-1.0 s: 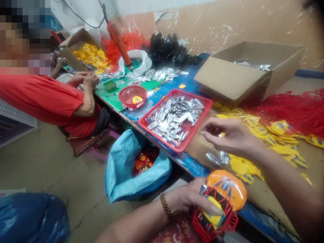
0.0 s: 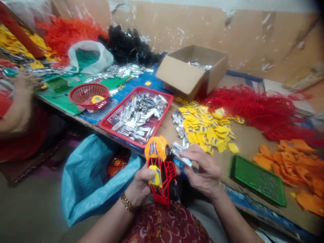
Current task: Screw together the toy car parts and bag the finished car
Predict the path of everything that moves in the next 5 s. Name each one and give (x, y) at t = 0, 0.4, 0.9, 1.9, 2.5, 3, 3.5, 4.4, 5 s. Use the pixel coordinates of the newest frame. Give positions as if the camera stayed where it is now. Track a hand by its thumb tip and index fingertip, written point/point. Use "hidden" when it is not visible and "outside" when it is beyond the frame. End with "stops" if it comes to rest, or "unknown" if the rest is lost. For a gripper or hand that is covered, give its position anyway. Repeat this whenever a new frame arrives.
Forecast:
orange, red and black toy car: (160, 169) (179, 178) (180, 177) (185, 177) (184, 174) (186, 173) stops
silver plastic side trim piece: (182, 156) (200, 167) (200, 165) (207, 167) (201, 176) (203, 177) (202, 179) (202, 179) (202, 183)
left hand: (156, 174)/(172, 159) (178, 188)/(184, 167) (182, 186)/(184, 163) (188, 178)/(190, 161) (188, 168)/(188, 157) (191, 168)/(190, 158) (197, 169)/(192, 161) (194, 166)/(187, 162) (198, 174)/(191, 168)
right hand: (186, 162)/(179, 156) (202, 182)/(201, 172) (208, 176)/(202, 170) (210, 174)/(207, 172) (203, 181)/(201, 178) (204, 180)/(202, 178) (203, 183)/(202, 181) (205, 183)/(202, 183) (199, 183)/(199, 181)

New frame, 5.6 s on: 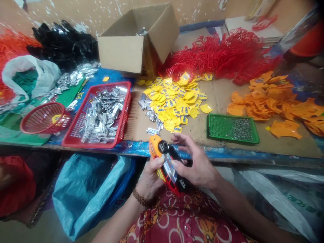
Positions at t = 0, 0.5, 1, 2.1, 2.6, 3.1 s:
orange, red and black toy car: (165, 164) (178, 180) (185, 178) (178, 162) (183, 156) (175, 166)
silver plastic side trim piece: (170, 169) (183, 186) (187, 181) (177, 169) (175, 169) (173, 169)
orange electric screwdriver: (309, 43) (309, 43) (309, 43) (309, 43) outside hidden
left hand: (165, 159)/(169, 154) (180, 176)/(179, 155) (195, 200)/(175, 148) (180, 173)/(173, 143) (179, 144)/(179, 132) (176, 172)/(168, 142)
right hand: (171, 162)/(172, 137) (185, 181)/(181, 172) (190, 180)/(190, 177) (266, 122)/(289, 108) (295, 19)/(292, 8) outside

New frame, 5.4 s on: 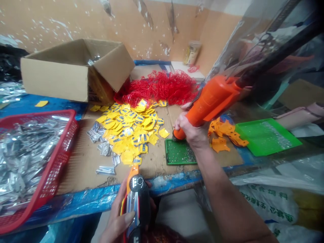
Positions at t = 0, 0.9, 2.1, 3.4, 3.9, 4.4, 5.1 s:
orange, red and black toy car: (136, 206) (145, 189) (152, 192) (148, 190) (147, 189) (143, 191) (136, 185)
silver plastic side trim piece: (132, 207) (143, 183) (152, 188) (150, 185) (148, 183) (142, 186) (129, 182)
orange electric screwdriver: (209, 103) hidden hidden hidden hidden (225, 156) (226, 105)
left hand: (134, 211)/(123, 179) (145, 188)/(138, 159) (153, 191)/(146, 161) (151, 188)/(140, 161) (150, 186)/(139, 159) (139, 190)/(147, 160) (127, 184)/(154, 169)

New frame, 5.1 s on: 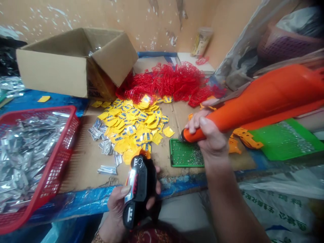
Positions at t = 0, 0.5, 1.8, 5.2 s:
orange, red and black toy car: (139, 189) (139, 189) (144, 181) (148, 190)
silver plastic side trim piece: (131, 185) (131, 185) (143, 176) (155, 188)
orange electric screwdriver: (253, 105) (239, 107) (278, 146) hidden
left hand: (129, 188)/(158, 171) (129, 187)/(158, 170) (148, 199)/(131, 154) (162, 207)/(135, 155)
right hand: (199, 119)/(205, 111) (194, 119)/(203, 109) (244, 139)/(245, 142) unknown

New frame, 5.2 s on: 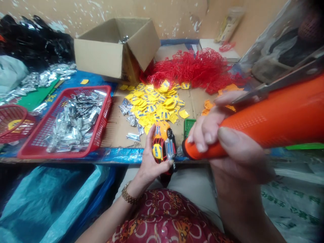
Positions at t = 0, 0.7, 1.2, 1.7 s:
orange electric screwdriver: (266, 123) (257, 115) (272, 121) hidden
right hand: (219, 128)/(216, 107) (204, 122)/(212, 100) (230, 119)/(243, 85) (228, 126)/(220, 142)

